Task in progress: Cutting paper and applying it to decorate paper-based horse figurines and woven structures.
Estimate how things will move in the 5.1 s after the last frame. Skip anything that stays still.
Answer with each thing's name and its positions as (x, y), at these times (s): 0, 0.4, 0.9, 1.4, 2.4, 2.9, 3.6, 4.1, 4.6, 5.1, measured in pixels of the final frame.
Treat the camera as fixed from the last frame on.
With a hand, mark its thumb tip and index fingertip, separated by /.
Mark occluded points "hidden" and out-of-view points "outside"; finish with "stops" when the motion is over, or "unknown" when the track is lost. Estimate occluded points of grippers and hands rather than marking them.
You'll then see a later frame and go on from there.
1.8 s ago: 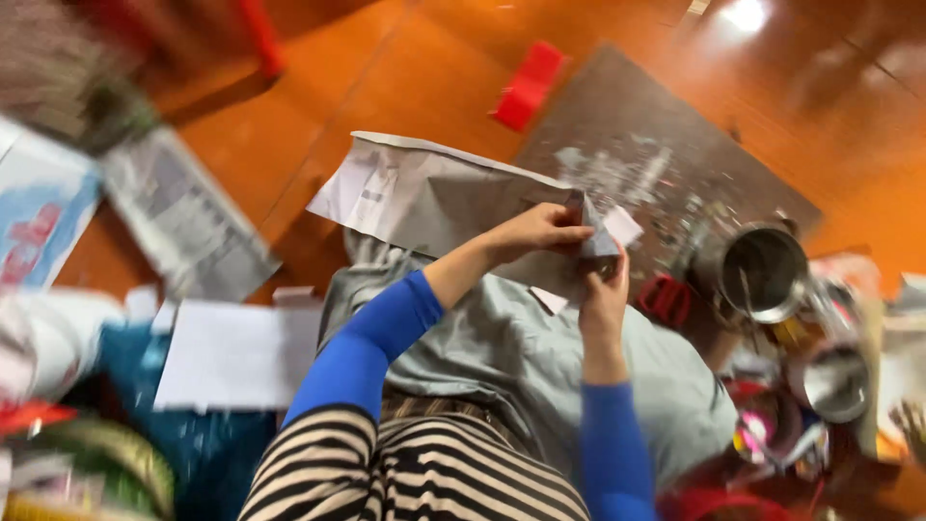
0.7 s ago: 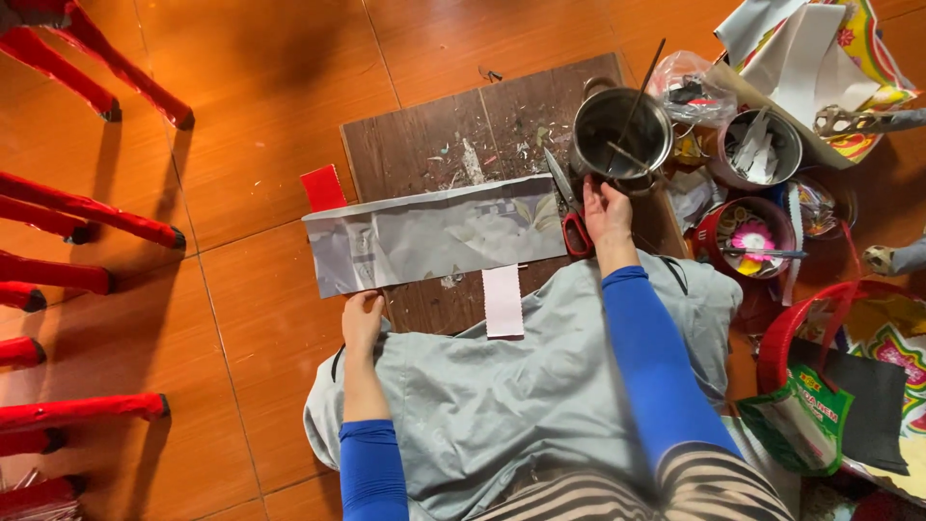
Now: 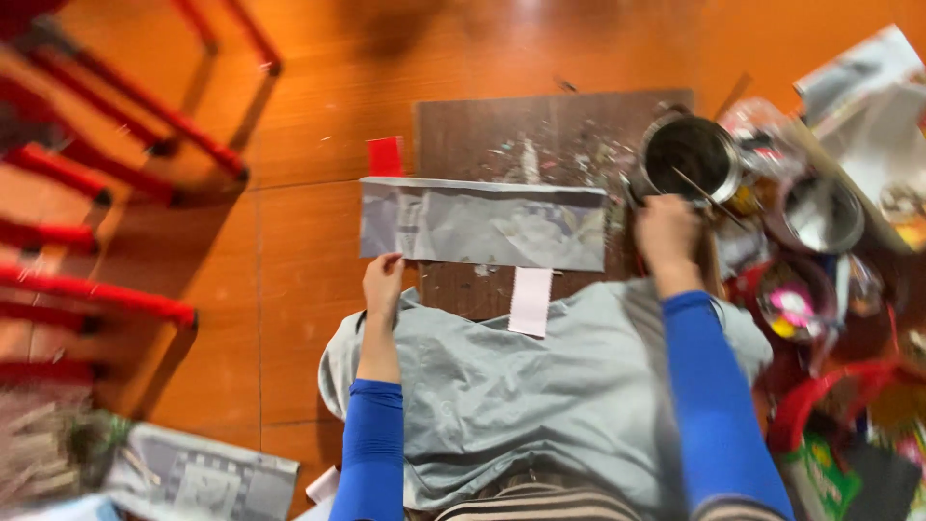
long grey patterned paper strip: (482, 223) (485, 242) (477, 241) (494, 240) (500, 230) (496, 231) (503, 230) (498, 233) (506, 227) (507, 229)
thin wooden glue brush: (706, 197) hidden hidden hidden (558, 211) (571, 215) (598, 271) (621, 216) (544, 232) (637, 250)
left hand: (399, 258)/(396, 255) (404, 286)/(401, 284) (401, 260)/(387, 254) (393, 259)/(373, 251) (408, 258)/(397, 248) (401, 254)/(399, 252) (401, 259)/(391, 252) (399, 260)/(388, 254) stops
right hand: (649, 208)/(649, 204) (701, 219)/(698, 213) unknown

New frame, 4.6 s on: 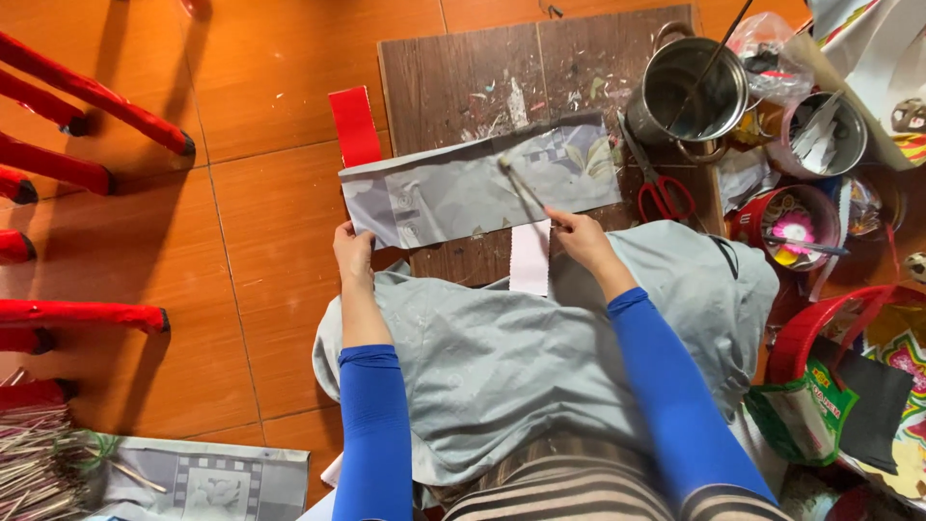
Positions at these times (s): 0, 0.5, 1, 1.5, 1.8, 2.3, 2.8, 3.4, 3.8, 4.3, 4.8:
thin wooden glue brush: (524, 187) (621, 202) (563, 233) (611, 169) (592, 147) (561, 149) (519, 167) (515, 224) (562, 200) (622, 149) (663, 140)
left hand: (371, 232)/(359, 218) (371, 233)/(359, 220) (368, 238)/(356, 223) (365, 236)/(353, 223) (365, 236)/(353, 223) (365, 233)/(353, 223) (365, 238)/(336, 215) (367, 243)/(343, 219) stops
right hand: (557, 227)/(548, 206) (647, 240)/(639, 226) (604, 270)/(590, 255) (628, 210)/(627, 204) (598, 197)/(596, 175) (574, 203)/(569, 175) (538, 217)/(530, 194) (543, 263)/(538, 246) (584, 242)/(577, 227) (630, 198)/(631, 184) (671, 165)/(674, 144)

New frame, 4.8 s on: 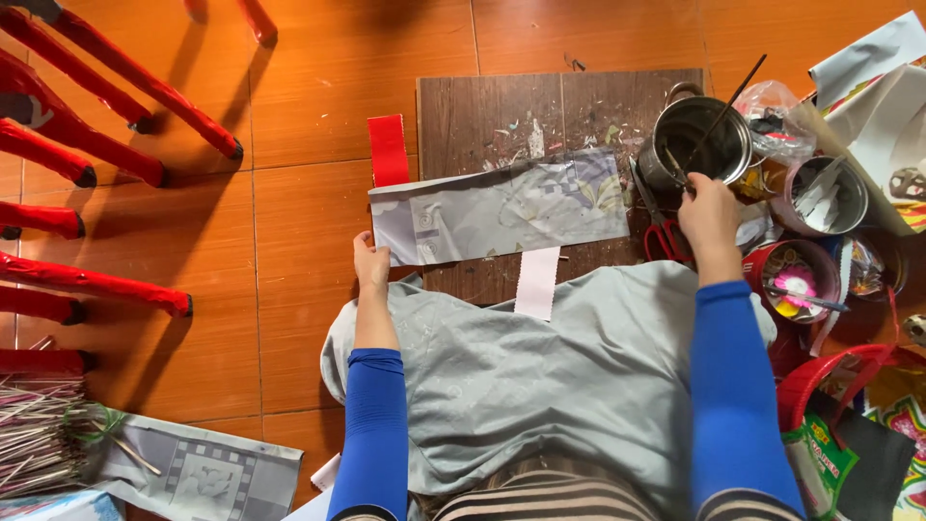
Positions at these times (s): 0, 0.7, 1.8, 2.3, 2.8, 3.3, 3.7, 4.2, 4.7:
long grey patterned paper strip: (501, 208) (502, 209) (471, 194) (476, 202) (476, 198) (477, 199) (479, 193) (477, 199) (477, 201)
thin wooden glue brush: (677, 168) (651, 166) (367, 210) (437, 222) (429, 206) (521, 179) (586, 172) (677, 162) (659, 179)
right hand: (684, 192)/(687, 172) (658, 220)/(649, 208) (412, 255)/(389, 227) (474, 253)/(459, 237) (463, 241)/(450, 225) (535, 229)/(529, 210) (622, 248)/(614, 230) (692, 189)/(694, 182) (663, 219)/(651, 218)

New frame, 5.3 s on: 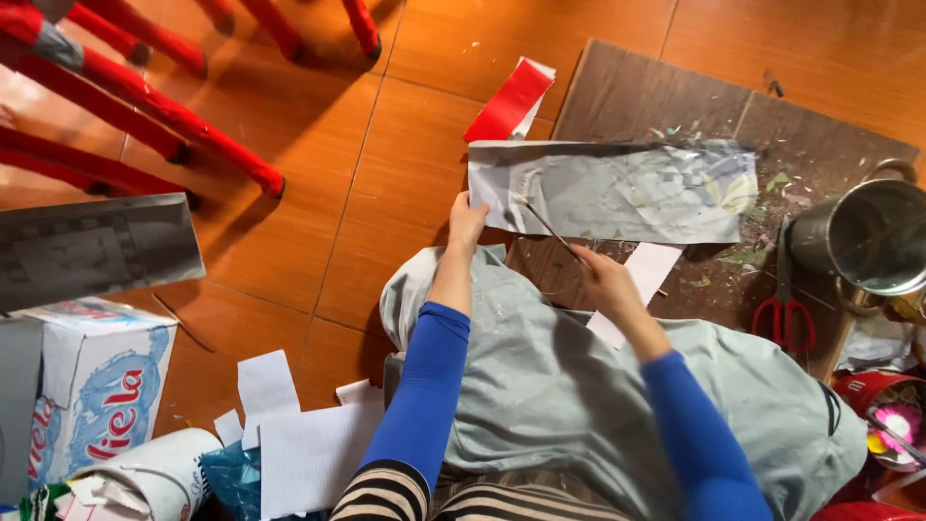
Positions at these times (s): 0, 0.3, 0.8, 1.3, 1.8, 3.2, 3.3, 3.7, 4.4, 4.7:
long grey patterned paper strip: (611, 191) (610, 203) (610, 182) (604, 180) (594, 178) (582, 169) (586, 164) (580, 154) (562, 157) (567, 152)
thin wooden glue brush: (550, 229) (511, 193) (489, 206) (562, 217) (574, 227) (711, 164) (735, 186) (847, 196) (893, 184) (893, 184)
left hand: (487, 205)/(480, 191) (481, 217)/(480, 201) (472, 180)/(477, 188) (474, 184)/(479, 182) (469, 185)/(476, 178) (478, 189)/(479, 177) (478, 184)/(481, 172) (472, 176)/(475, 164) (464, 177)/(469, 170) (462, 166)/(463, 156)
right hand: (582, 265)/(573, 244) (537, 227)/(522, 205) (527, 252)/(514, 226) (593, 268)/(582, 245) (595, 282)/(589, 254) (707, 214)/(704, 197) (737, 243)/(736, 221) (793, 244)/(805, 228) (730, 220)/(729, 212) (726, 213)/(743, 201)

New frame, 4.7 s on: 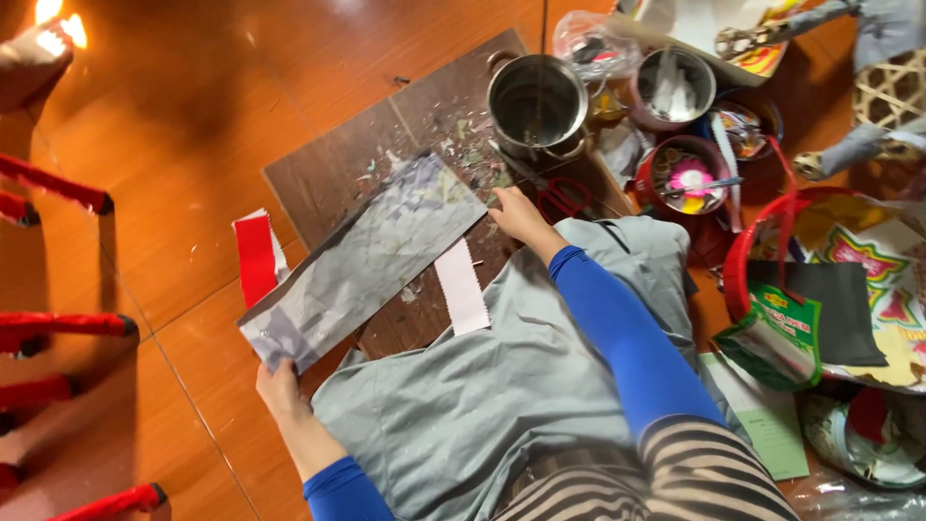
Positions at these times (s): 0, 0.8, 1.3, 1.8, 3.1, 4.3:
woven bamboo horse frame with grey papered legs: (893, 90) (893, 90) (893, 90) (893, 90) outside (302, 118)
left hand: (289, 357)/(284, 348) (302, 350)/(292, 340) (292, 340)/(293, 337) (256, 326)/(248, 327) (446, 316)/(452, 315) (380, 274)/(340, 253)
right hand: (490, 209)/(493, 191) (492, 206)/(495, 206) (495, 255)/(495, 251) (494, 311)/(490, 291) (914, 65)/(886, 67) (453, 246)/(460, 179)

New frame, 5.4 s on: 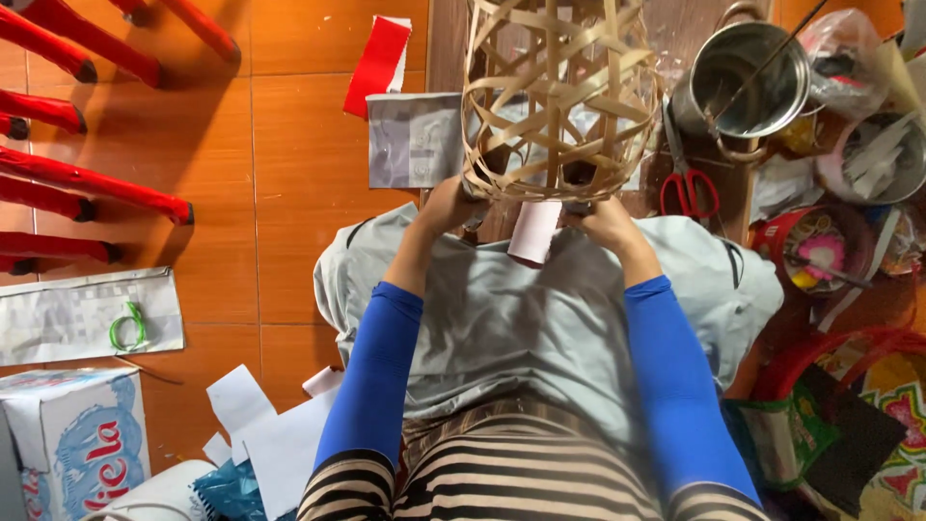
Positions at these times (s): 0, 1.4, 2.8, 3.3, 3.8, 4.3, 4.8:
woven bamboo horse frame with grey papered legs: (557, 90) (547, 76) (563, 54) (573, 95) (579, 83) (581, 111) (547, 98)
left hand: (489, 204)/(486, 184) (490, 188)/(483, 155) (503, 210)/(495, 170) (514, 217)/(513, 183) (485, 217)/(483, 198) (496, 215)/(489, 183) (480, 209)/(477, 183)
right hand: (558, 220)/(557, 188) (615, 91)/(612, 72) (553, 162)/(478, 110) (553, 139)/(492, 99) (561, 109)/(531, 70) (760, 152)/(759, 129) (552, 208)/(547, 191)

